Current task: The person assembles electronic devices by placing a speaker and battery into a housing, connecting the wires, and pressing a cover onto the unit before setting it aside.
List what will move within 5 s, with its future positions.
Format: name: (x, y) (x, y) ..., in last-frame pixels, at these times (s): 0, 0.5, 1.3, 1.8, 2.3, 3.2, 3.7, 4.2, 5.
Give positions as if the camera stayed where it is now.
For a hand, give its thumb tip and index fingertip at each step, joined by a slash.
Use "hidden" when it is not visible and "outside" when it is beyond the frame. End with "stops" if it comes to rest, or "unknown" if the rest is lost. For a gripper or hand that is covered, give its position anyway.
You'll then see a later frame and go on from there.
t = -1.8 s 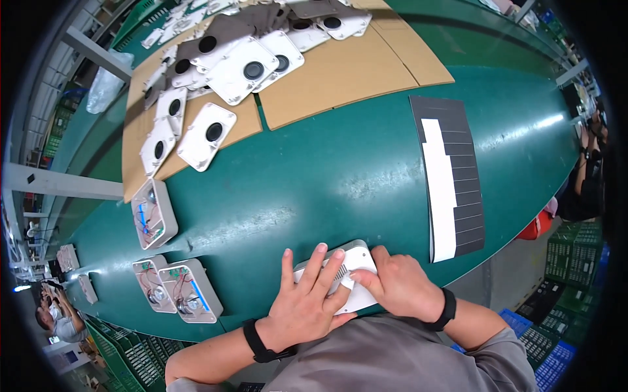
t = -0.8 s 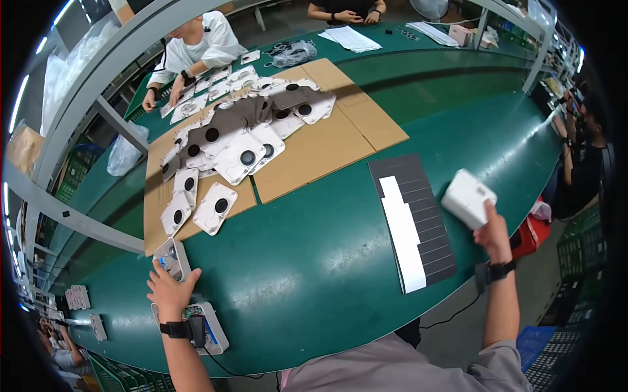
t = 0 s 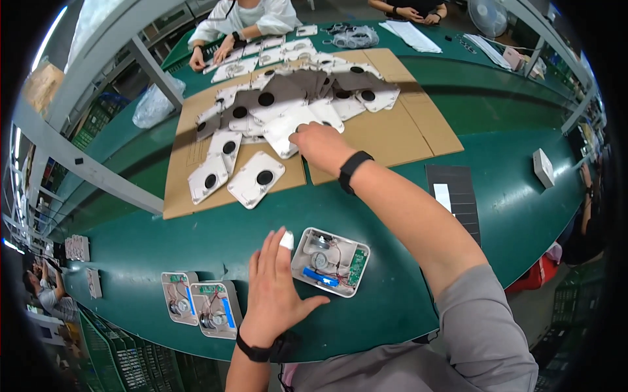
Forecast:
white housing with speaker and blue battery: (330, 262) (338, 278) (353, 303) (357, 303) stops
white cover with round black diaphragm: (289, 132) (383, 208) (403, 236) stops
left hand: (321, 296)/(287, 240) (347, 308)/(321, 245) (357, 320)/(337, 281) (352, 315)/(341, 285) (351, 314)/(345, 284) (350, 314)/(354, 298) (350, 314)/(356, 302) (352, 317)/(358, 311) (350, 315)/(359, 308)
right hand: (305, 143)/(302, 140) (390, 223)/(392, 220) (368, 325)/(366, 316) (369, 321)/(367, 311) (372, 323)/(369, 312) (366, 312)/(369, 303) (374, 315)/(377, 307) stops

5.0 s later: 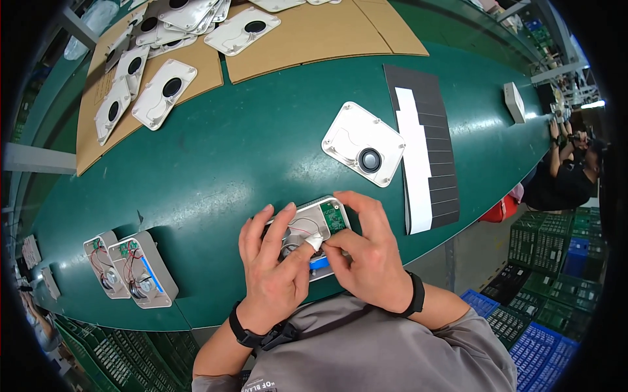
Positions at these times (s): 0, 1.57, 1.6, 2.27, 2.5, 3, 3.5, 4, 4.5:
white housing with speaker and blue battery: (310, 238) (310, 248) (310, 248) (310, 248) (310, 248) (312, 250) (303, 244) (408, 200) (532, 119)
white cover with round black diaphragm: (363, 144) (355, 310) (350, 306) (294, 238) (293, 234) (322, 226) (328, 234) (432, 193) (537, 118)
left hand: (300, 254)/(310, 244) (312, 328)/(299, 291) (310, 329)/(300, 301) (268, 270)/(267, 289) (269, 269)/(264, 288) (312, 267)/(295, 246) (316, 291)/(308, 258) (352, 270)/(332, 222) (262, 254)/(244, 234)
right hand: (331, 247)/(333, 241) (380, 307)/(363, 309) (375, 301)/(355, 303) (351, 232)/(345, 216) (349, 230)/(344, 213) (334, 216)/(337, 202) (311, 245)/(335, 242) (423, 203)/(406, 206) (473, 133)/(468, 133)

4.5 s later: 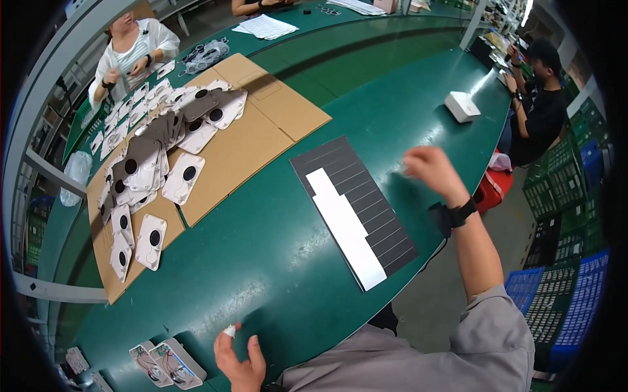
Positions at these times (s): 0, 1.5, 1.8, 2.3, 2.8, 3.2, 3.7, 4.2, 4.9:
white housing with speaker and blue battery: (178, 364) (245, 305) (246, 303) (238, 305) (245, 303) (246, 304) (251, 320) stops
small black foam tape strip: hidden hidden hidden (351, 193) (342, 220) (267, 292) (289, 327) (287, 327) (273, 331)
left hand: (252, 338)/(232, 328) (237, 334)/(235, 331) (243, 332)/(234, 329) (269, 325)/(240, 321) (253, 315)/(235, 305) (258, 315)/(250, 313) (264, 337)/(259, 333) (276, 336)/(263, 334) (275, 336)/(265, 335)
right hand: (405, 161)/(404, 162) (349, 189)/(347, 186) (350, 192)/(351, 191) (356, 188)/(356, 187) (349, 216)/(350, 217) (278, 288)/(275, 288) (294, 323)/(299, 321) (291, 322)/(297, 321) (279, 326)/(272, 324)

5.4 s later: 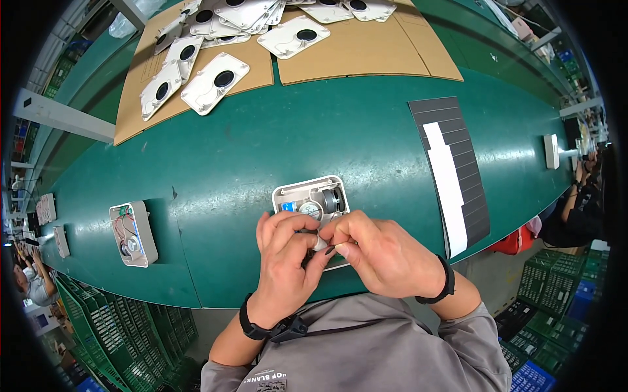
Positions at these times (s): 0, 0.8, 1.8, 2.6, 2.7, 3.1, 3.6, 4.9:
small black foam tape strip: (329, 249) (327, 246) (319, 236) hidden hidden hidden hidden hidden
left hand: (327, 253)/(317, 248) (318, 250)/(314, 244) (321, 251)/(314, 245) (319, 248)/(311, 244) (319, 248)/(311, 245) (319, 250)/(314, 243) (319, 252)/(315, 245) (310, 246)/(308, 241)
right hand: (342, 246)/(341, 235) (338, 242)/(338, 236) (330, 245)/(334, 235) (338, 246)/(335, 237) (337, 245)/(335, 237) (335, 241)/(337, 234) (334, 248)/(333, 241) (331, 241)/(328, 235)

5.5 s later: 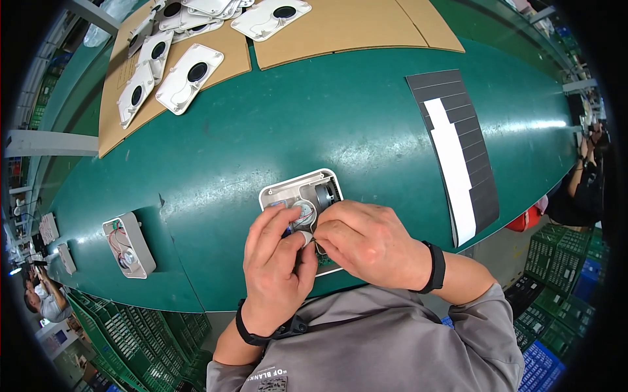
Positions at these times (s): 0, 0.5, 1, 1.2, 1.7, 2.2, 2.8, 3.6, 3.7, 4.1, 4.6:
white housing with speaker and blue battery: (302, 219) (305, 221) (304, 222) (304, 222) (305, 219) (363, 114) (380, 102) stops
white housing with speaker and blue battery: (129, 245) (129, 245) (129, 245) (129, 245) (129, 245) (129, 245) (136, 240) (201, 209) (202, 217) (259, 236) (314, 238)
white cover with round black diaphragm: (271, 18) (271, 18) (271, 18) (271, 18) (271, 18) (271, 18) (274, 25) (330, 123) (318, 118) (310, 128) (310, 128)
left hand: (305, 246)/(301, 240) (308, 251)/(306, 244) (308, 251)/(306, 244) (307, 251)/(307, 245) (303, 244)/(299, 241) (354, 145)/(342, 132) (162, 243)/(116, 243) (226, 229)/(167, 208) (228, 236)/(169, 216) (276, 258)/(228, 224) (319, 261)/(294, 213)
right hand: (325, 240)/(323, 235) (330, 245)/(330, 240) (332, 244)/(330, 241) (332, 243)/(329, 241) (348, 235)/(347, 220) (403, 130)/(406, 117) (282, 41)/(281, 39) (282, 160)/(288, 146) (289, 149)/(297, 137) (452, 119)/(450, 113) (444, 122)/(441, 115)

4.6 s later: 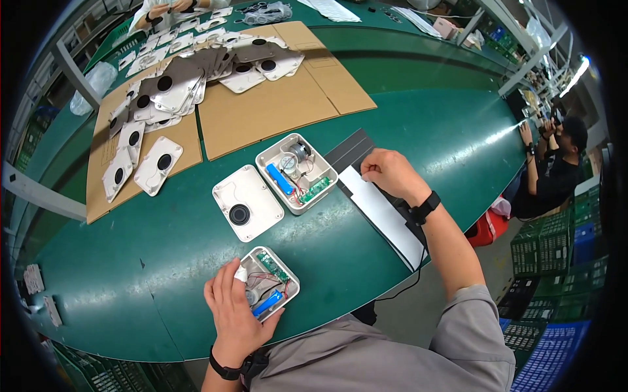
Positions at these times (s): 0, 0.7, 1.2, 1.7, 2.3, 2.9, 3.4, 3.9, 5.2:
white housing with speaker and blue battery: (263, 286) (266, 284) (268, 282) (255, 281) (248, 281) (248, 281) (248, 281) (251, 292) (265, 287)
small black foam tape strip: hidden (365, 178) (371, 175) (377, 193) (288, 302) (287, 305) (302, 282) (277, 283) (300, 283)
right hand: (368, 174)/(365, 168) (372, 174)/(364, 169) (374, 173)/(370, 168) (383, 186)/(383, 188) (299, 297)/(296, 296) (294, 304)/(286, 298) (309, 274)/(297, 276) (285, 276)/(278, 277) (306, 281)/(299, 279)

